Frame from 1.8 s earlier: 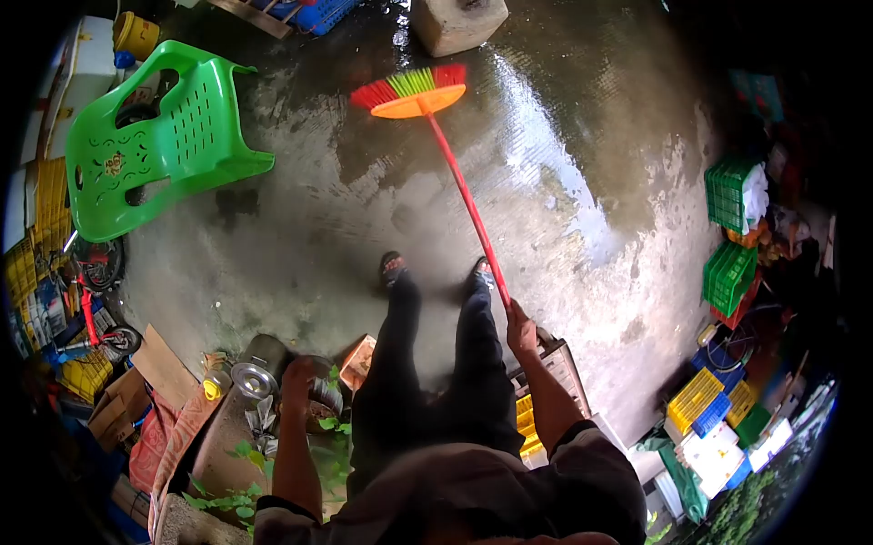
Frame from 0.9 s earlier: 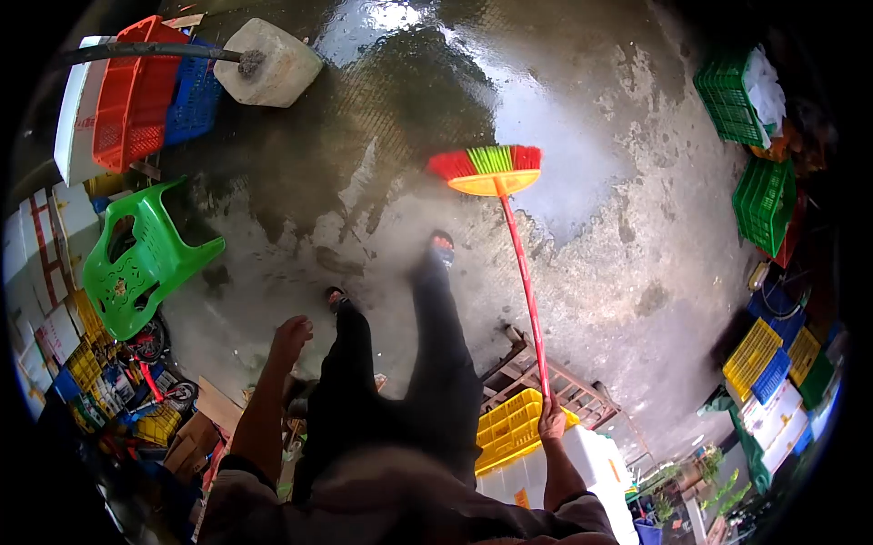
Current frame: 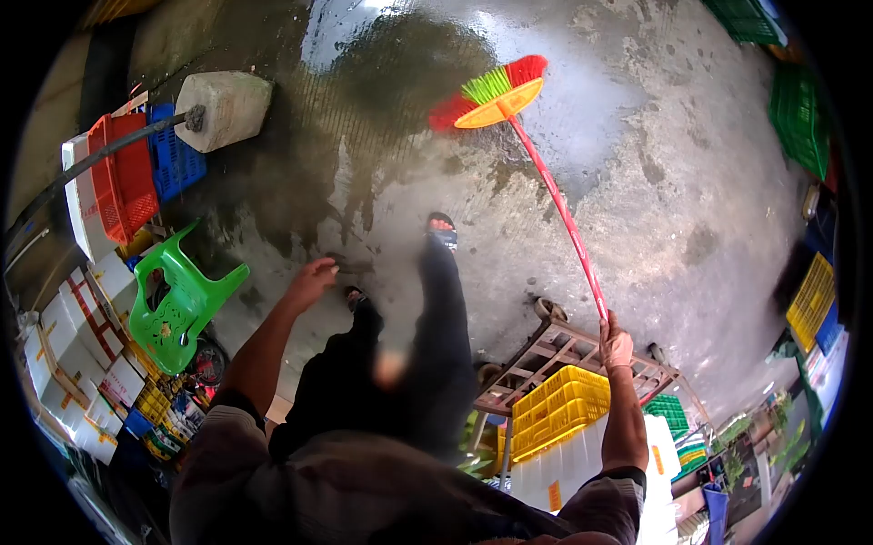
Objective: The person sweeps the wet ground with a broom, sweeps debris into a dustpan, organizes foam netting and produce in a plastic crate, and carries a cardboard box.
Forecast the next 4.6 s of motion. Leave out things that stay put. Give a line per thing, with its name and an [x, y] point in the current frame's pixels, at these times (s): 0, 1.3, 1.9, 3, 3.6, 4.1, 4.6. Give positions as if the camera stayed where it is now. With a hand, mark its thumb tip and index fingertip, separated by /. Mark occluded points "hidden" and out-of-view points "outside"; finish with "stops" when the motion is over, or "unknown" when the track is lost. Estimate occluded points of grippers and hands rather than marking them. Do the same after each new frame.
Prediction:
red broom with red and green bristles: [552, 191] outside outside hidden hidden hidden hidden
left hand: [334, 269]/[333, 263] [170, 198]/[184, 200] [237, 58]/[248, 79] unknown
right hand: [604, 322]/[609, 313] outside outside unknown

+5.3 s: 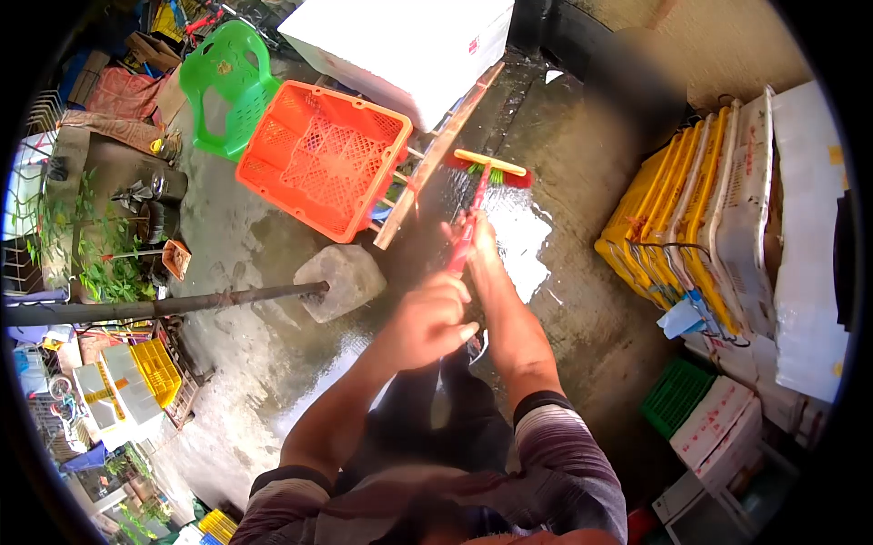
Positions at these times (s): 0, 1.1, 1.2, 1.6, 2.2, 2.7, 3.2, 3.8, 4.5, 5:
red broom with red and green bristles: [472, 218] [485, 76] [522, 46] [595, 9] outside outside outside outside outside outside
left hand: [471, 326]/[446, 329] [509, 6]/[488, 12] outside outside outside outside outside outside outside outside
right hand: [471, 210]/[468, 212] [472, 123]/[466, 125] [507, 88]/[501, 92] [587, 60]/[583, 66] [558, 34]/[560, 36] [546, 10]/[540, 10] outside outside outside [556, 13]/[559, 17]

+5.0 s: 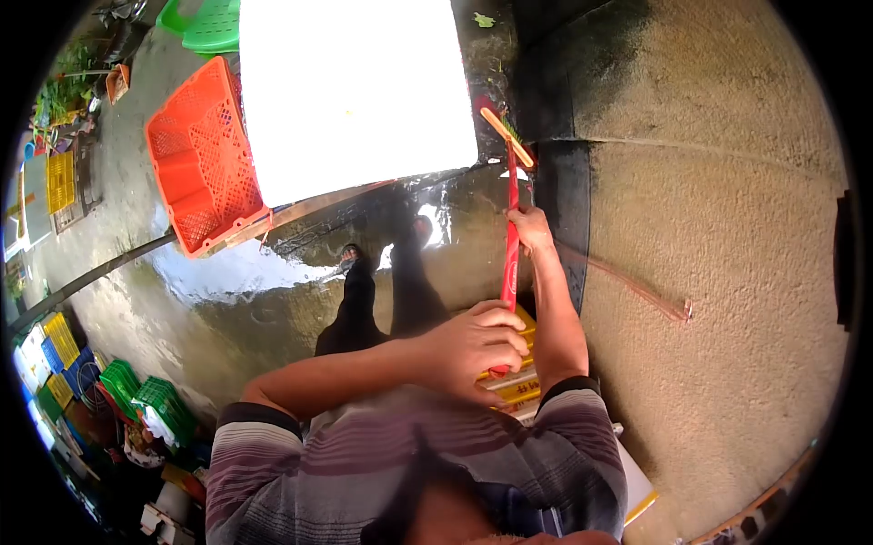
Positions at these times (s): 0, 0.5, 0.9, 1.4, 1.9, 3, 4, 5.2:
red broom with red and green bristles: [513, 211] [512, 260] [520, 274] [479, 311] [397, 310] hidden hidden hidden
left hand: [509, 394]/[510, 366] [324, 316]/[317, 304] [281, 335]/[280, 334] [262, 324]/[268, 326] [258, 360]/[265, 359] [259, 428]/[265, 427] [185, 402]/[188, 403] [58, 224]/[61, 225]
right hand: [507, 213]/[507, 216] [509, 269]/[507, 268] [518, 291]/[515, 289] [485, 343]/[483, 343] [435, 368]/[434, 353] [252, 347]/[255, 340] [124, 307]/[127, 304] [84, 225]/[87, 227]

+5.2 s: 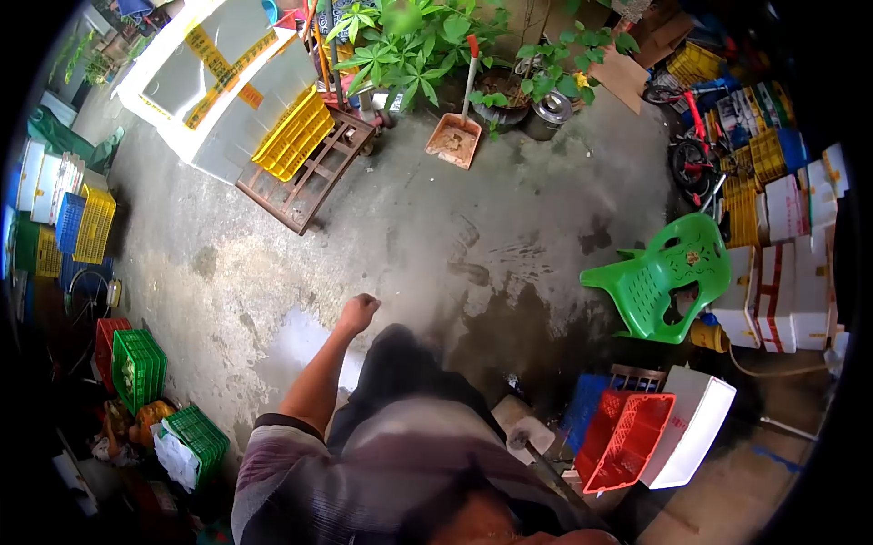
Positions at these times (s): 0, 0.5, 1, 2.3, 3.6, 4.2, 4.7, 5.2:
red broom with red and green bristles: hidden hidden [502, 358] [389, 449] outside outside [602, 542] [610, 540]
orange long-handled dustpan: [454, 139] [454, 139] [457, 137] [507, 382] [522, 473] [569, 498] [591, 483] [600, 486]
left hand: [377, 303]/[372, 302] [479, 67]/[472, 72] [492, 49]/[484, 52] [568, 444]/[576, 435] [569, 539]/[568, 534] [614, 540]/[610, 539] [632, 535]/[626, 535] [646, 528]/[641, 529]
right hand: [522, 420]/[520, 422] [532, 342]/[529, 348] [506, 362]/[499, 368] [346, 426]/[341, 422] outside outside outside outside

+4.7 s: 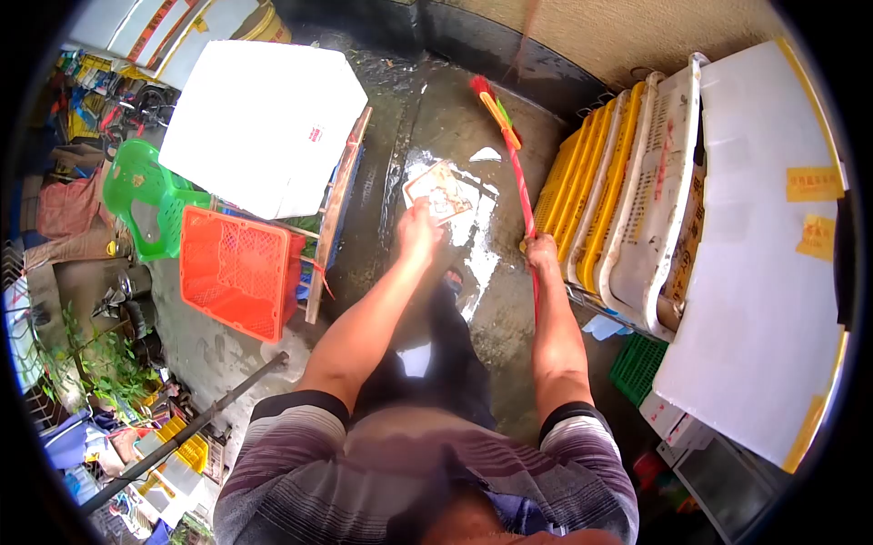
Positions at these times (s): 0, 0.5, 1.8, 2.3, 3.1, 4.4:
red broom with red and green bristles: [525, 204] [512, 194] [505, 371] [481, 479] [487, 520] [601, 529]
orange long-handled dustpan: [438, 193] [457, 141] [513, 271] [560, 441] [605, 511] [644, 516]
white foam scrap: [486, 155] hidden [451, 217] [517, 331] [575, 428] [619, 453]
left hand: [422, 200]/[431, 207] [450, 130]/[455, 141] [453, 240]/[448, 247] [559, 407]/[554, 412] [623, 496]/[619, 496] [654, 513]/[653, 511]
right hand: [528, 235]/[531, 239] [521, 238]/[519, 243] [470, 435]/[471, 429] [438, 490]/[436, 488] [478, 523]/[478, 522] [594, 534]/[592, 532]

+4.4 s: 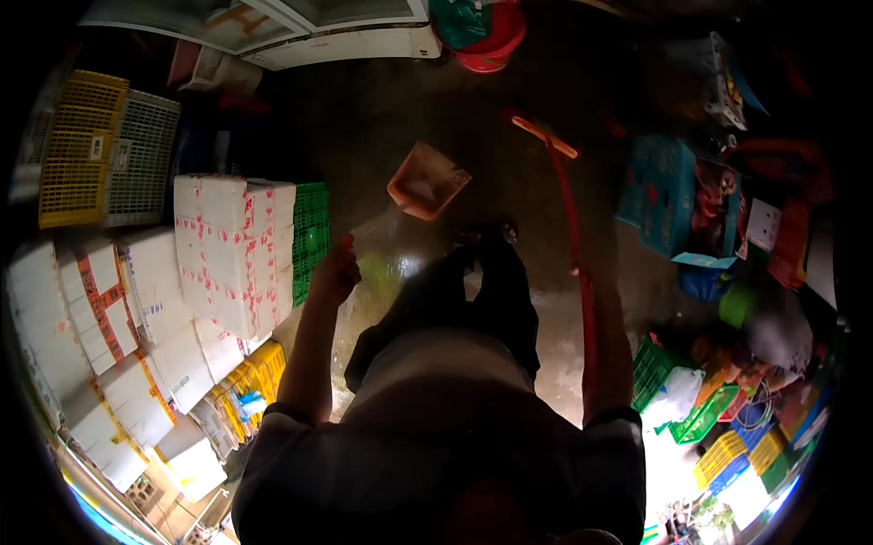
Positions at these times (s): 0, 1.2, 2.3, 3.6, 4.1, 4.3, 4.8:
red broom with red and green bristles: [569, 211] [444, 295] [479, 389] [526, 384] [489, 416] [444, 436] [478, 441]
orange long-handled dustpan: [426, 183] [346, 69] [501, 135] [592, 234] [562, 323] [553, 355] [539, 389]
white foam scrap: [420, 191] [340, 73] [495, 137] [589, 232] [560, 322] [551, 353] [537, 388]
left hand: [344, 245]/[349, 240] [262, 124]/[273, 121] [388, 117]/[401, 120] [574, 166]/[565, 175] [561, 289]/[553, 290] [563, 324]/[553, 327] [562, 357]/[551, 362]
right hand: [570, 248]/[576, 239] [447, 309]/[448, 311] [476, 399]/[474, 401] [514, 399]/[512, 393] [480, 424]/[483, 417] [435, 443]/[436, 437] [466, 446]/[470, 440]

